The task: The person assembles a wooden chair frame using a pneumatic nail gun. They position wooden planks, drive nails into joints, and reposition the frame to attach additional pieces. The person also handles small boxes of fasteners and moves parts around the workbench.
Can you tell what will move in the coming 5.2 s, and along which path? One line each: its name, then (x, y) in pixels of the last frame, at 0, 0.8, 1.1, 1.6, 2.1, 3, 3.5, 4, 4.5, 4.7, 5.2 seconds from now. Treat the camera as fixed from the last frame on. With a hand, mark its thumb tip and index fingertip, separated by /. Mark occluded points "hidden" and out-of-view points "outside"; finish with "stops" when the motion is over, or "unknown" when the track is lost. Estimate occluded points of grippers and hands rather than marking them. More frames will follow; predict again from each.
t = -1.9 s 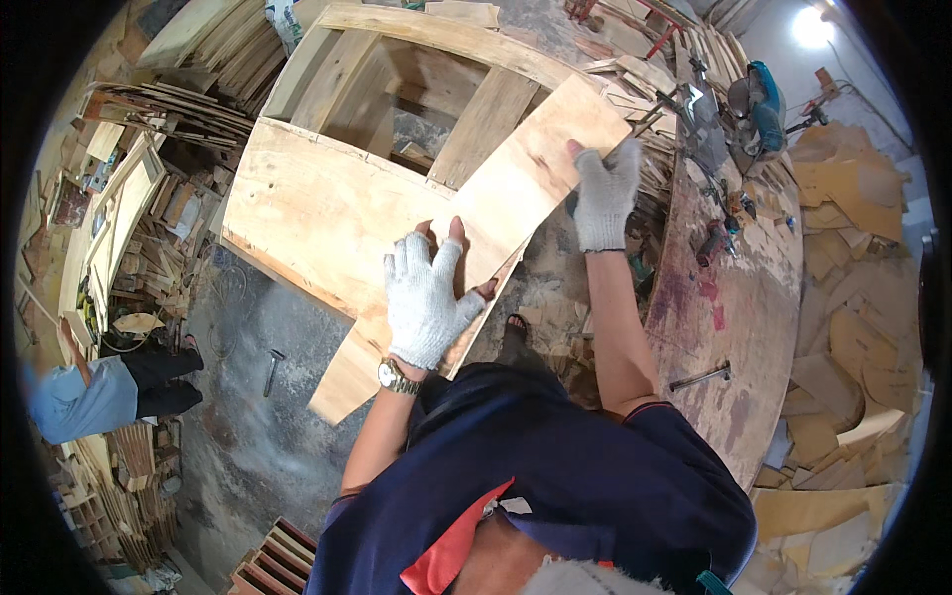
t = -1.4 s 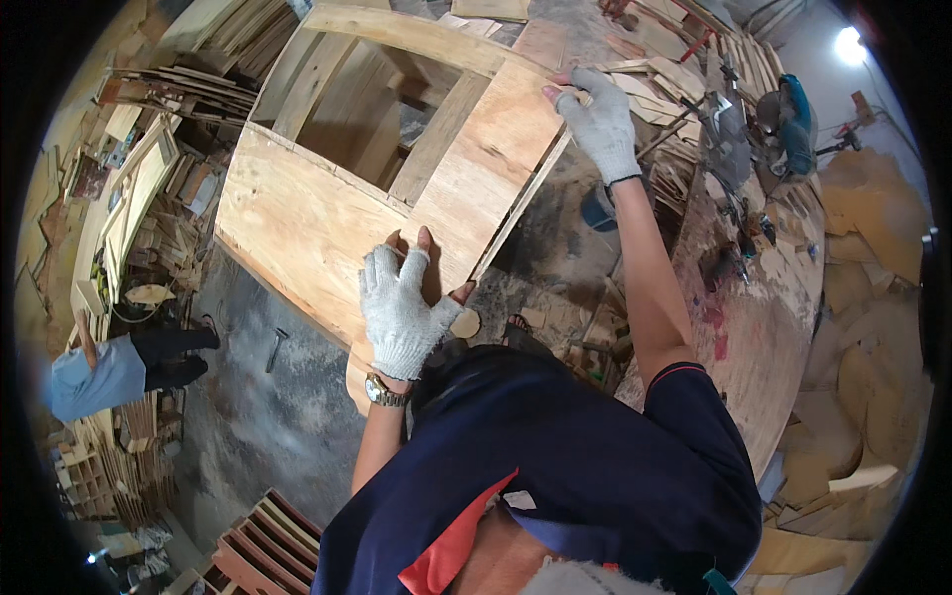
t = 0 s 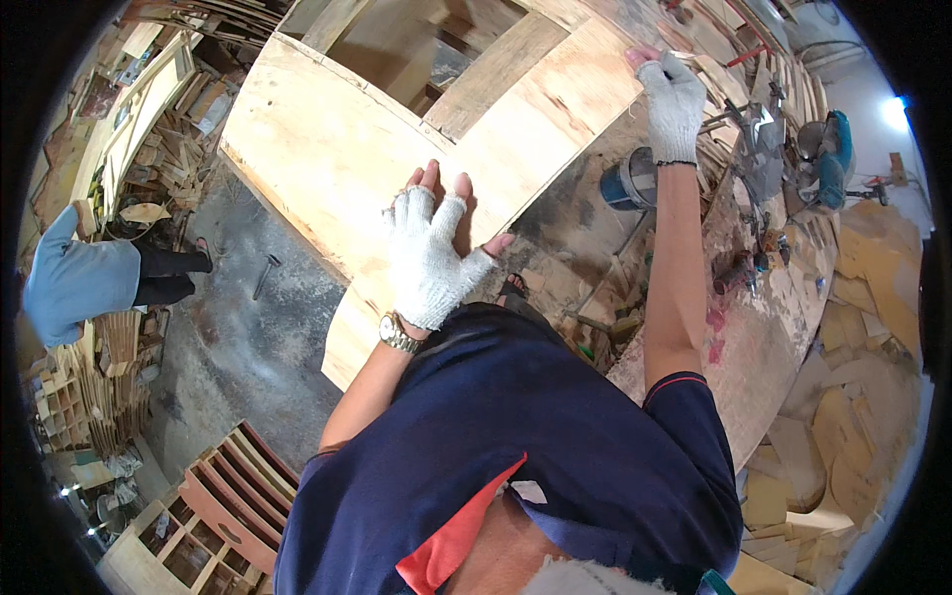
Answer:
long tapered plywood strip: (479, 178) (497, 162) (501, 150) (485, 130) (484, 141) (499, 174) (499, 181) (497, 183) (501, 182) (509, 178) (503, 184)
yellow pneumatic nail gun: hidden hidden hidden (646, 471) (594, 467) (677, 342) (648, 54) (594, 3) (670, 48) (682, 58) (650, 82)
left hand: (505, 238)/(466, 192) (546, 183)/(526, 134) (545, 179)/(525, 128) (509, 152)/(495, 121) (511, 168)/(500, 142) (559, 182)/(541, 127) stops
right hand: (631, 56)/(633, 51) (624, 55)/(625, 52) (615, 53)/(661, 38) (610, 138)/(634, 135) (613, 431)/(625, 445) (677, 334)/(694, 326) (675, 81)/(690, 55) (642, 39)/(657, 24) (697, 71)/(710, 46) (713, 85)/(714, 73) (688, 115)/(696, 96)

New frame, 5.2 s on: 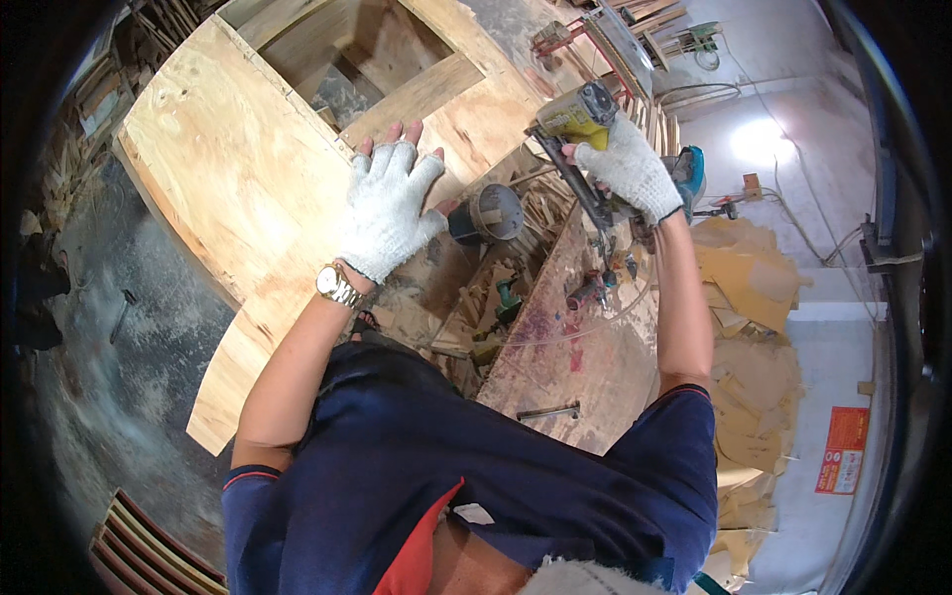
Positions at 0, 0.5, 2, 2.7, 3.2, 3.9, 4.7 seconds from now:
long tapered plywood strip: (394, 208) (387, 213) (361, 230) (370, 219) (379, 215) (348, 246) (348, 246)
yellow pneumatic nail gun: (576, 126) (555, 143) (442, 212) (490, 189) (514, 184) (526, 297) hidden
left hand: (443, 203)/(435, 154) (446, 202)/(437, 155) (342, 139)/(337, 104) (413, 174)/(424, 150) (410, 178)/(422, 154) (455, 337)/(444, 313) (411, 378)/(395, 364)
right hand: (569, 153)/(575, 137) (555, 163)/(572, 143) (502, 231)/(503, 198) (530, 207)/(535, 181) (546, 201)/(550, 168) (461, 324)/(461, 318) (511, 331)/(528, 318)

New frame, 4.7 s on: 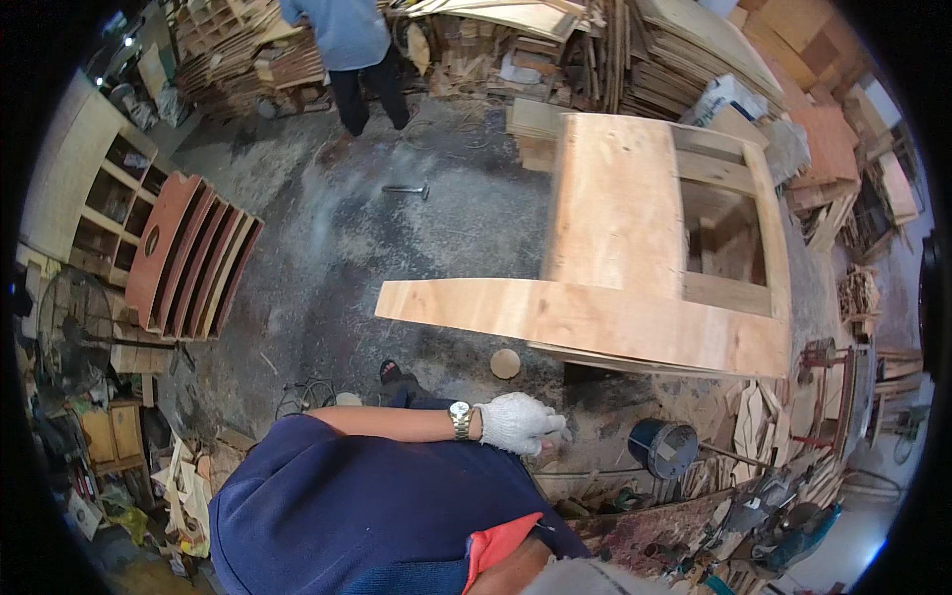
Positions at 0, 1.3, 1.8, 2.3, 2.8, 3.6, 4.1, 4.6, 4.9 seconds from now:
left hand: (541, 447)/(545, 429) (272, 208)/(270, 206) (305, 132)/(302, 131) (403, 48)/(403, 47) (467, 14)/(463, 8) (482, 25)/(471, 17) stops
right hand: (597, 519)/(616, 526) (368, 266)/(381, 257) (378, 191)/(394, 187) (452, 187)/(470, 194) (539, 106)/(553, 108) outside outside outside outside

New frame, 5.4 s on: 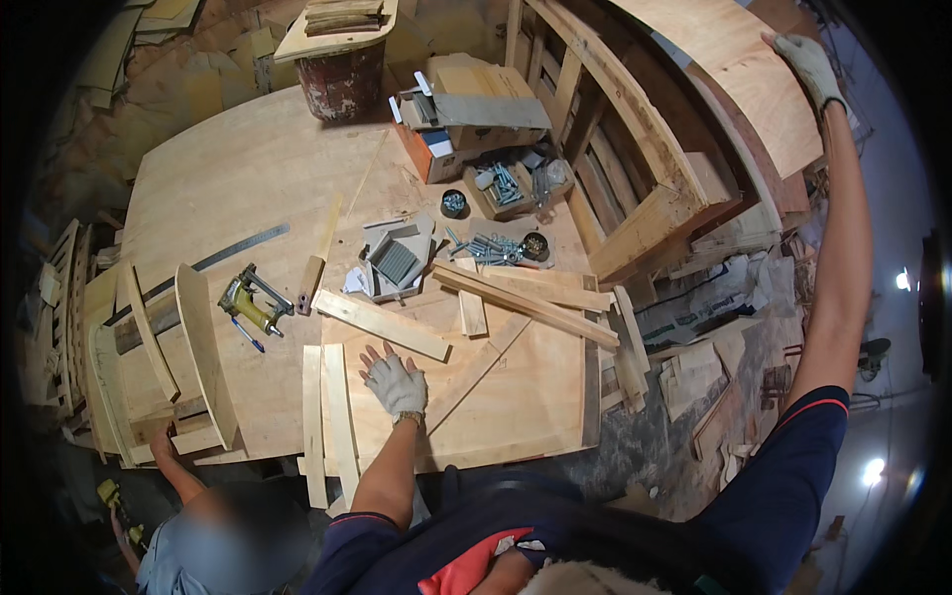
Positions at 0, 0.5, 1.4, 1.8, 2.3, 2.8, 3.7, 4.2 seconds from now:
wide curved plywood panel: (736, 59) (700, 109) (647, 81) stops
grey rectangular metal sheet: (489, 112) (489, 112) (491, 111) (481, 132) (459, 295) (435, 413) outside outside
left hand: (408, 362)/(384, 344) (408, 364)/(383, 345) (416, 369)/(385, 351) (420, 367)/(387, 349) (427, 352)/(395, 336) (378, 415)/(414, 412) outside outside
right hand: (765, 38)/(781, 51) (733, 132)/(745, 147) (455, 111)/(432, 121) (457, 155)/(444, 156) (474, 361)/(464, 343) (468, 478)/(463, 463) (426, 576)/(421, 565) outside

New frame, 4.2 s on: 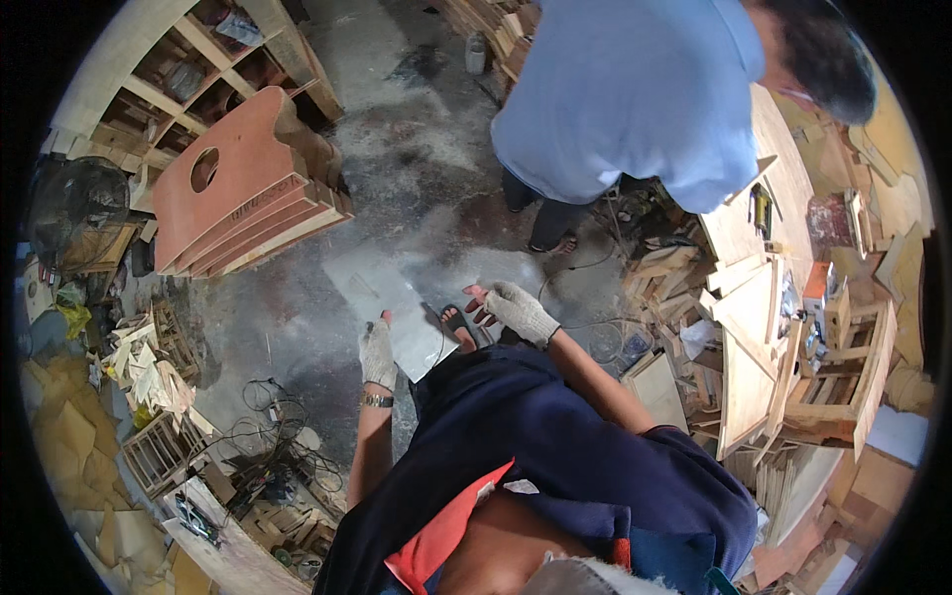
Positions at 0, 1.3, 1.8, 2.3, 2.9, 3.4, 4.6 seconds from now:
grey rectangular metal sheet: (390, 309) (391, 39) outside outside (467, 38) (447, 85) (492, 124)
left hand: (379, 314)/(390, 318) (372, 40)/(379, 52) outside/(425, 12) outside outside (422, 6)/(445, 11) (461, 48)/(478, 50)
right hand: (473, 291)/(474, 304) (403, 55)/(405, 68) outside/(429, 15) outside (453, 41)/(453, 51) (418, 85)/(404, 92) (474, 108)/(470, 111)

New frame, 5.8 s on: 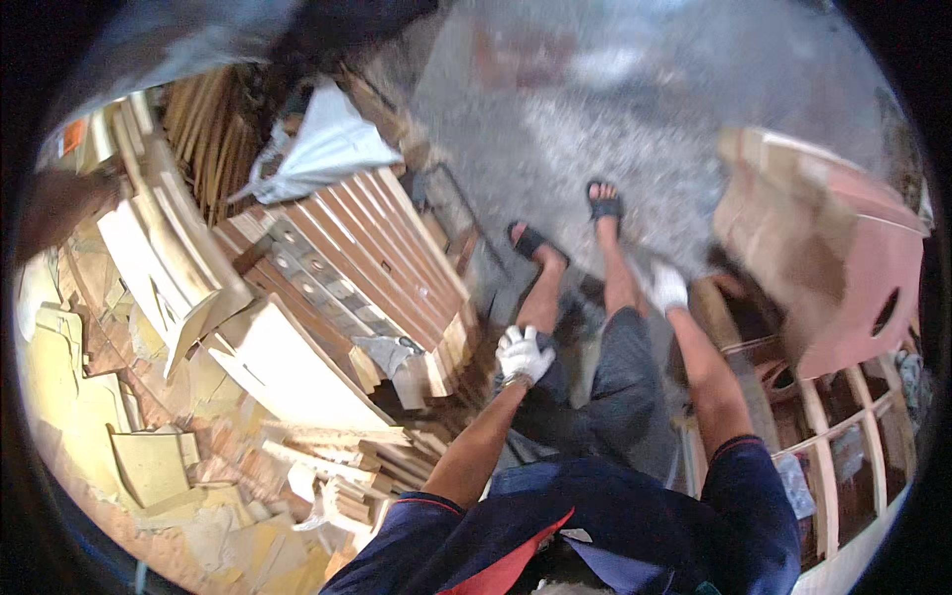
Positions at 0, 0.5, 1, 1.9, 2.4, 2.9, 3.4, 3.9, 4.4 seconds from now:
grey rectangular metal sheet: (640, 271) (666, 211) (697, 119) hidden hidden hidden hidden hidden hidden
left hand: (550, 349)/(528, 328) (493, 237)/(479, 229) (527, 268)/(515, 270) outside outside unknown
right hand: (643, 277)/(653, 264) (698, 260)/(706, 253) (701, 90)/(698, 87) unknown

